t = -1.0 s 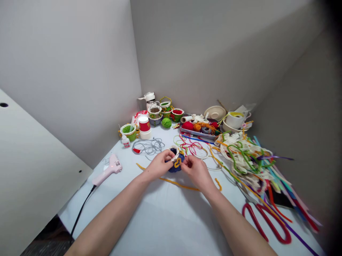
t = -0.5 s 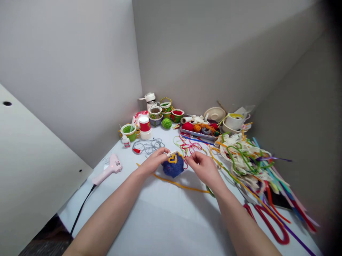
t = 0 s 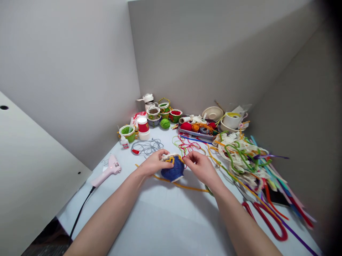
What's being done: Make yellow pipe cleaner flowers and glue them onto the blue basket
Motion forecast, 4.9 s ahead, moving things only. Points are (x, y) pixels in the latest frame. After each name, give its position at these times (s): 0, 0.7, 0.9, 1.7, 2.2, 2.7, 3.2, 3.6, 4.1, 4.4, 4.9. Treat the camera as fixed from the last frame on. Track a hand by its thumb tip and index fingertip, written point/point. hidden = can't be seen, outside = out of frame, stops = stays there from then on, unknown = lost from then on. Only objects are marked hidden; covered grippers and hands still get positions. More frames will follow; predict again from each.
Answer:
blue yarn basket with white rim and yellow decoration: (173, 168) (170, 150) (170, 150) (169, 151) (169, 151) (176, 161) (173, 162) (174, 162) (173, 162) (173, 162) (175, 157)
left hand: (174, 166)/(170, 157) (166, 161)/(173, 154) (165, 162)/(169, 149) (167, 162)/(172, 145) (167, 162)/(168, 157) (176, 165)/(177, 156) (175, 165)/(179, 155) (176, 163)/(178, 153) (176, 164)/(179, 155) (176, 163)/(179, 154) (175, 160)/(179, 154)
right hand: (185, 159)/(187, 163) (189, 156)/(191, 160) (190, 155)/(191, 159) (181, 158)/(179, 153) (178, 156)/(172, 155) (183, 158)/(179, 158) (180, 158)/(177, 158) (177, 158)/(174, 157) (176, 158)/(174, 160) (176, 159)/(175, 161) (184, 155)/(178, 151)

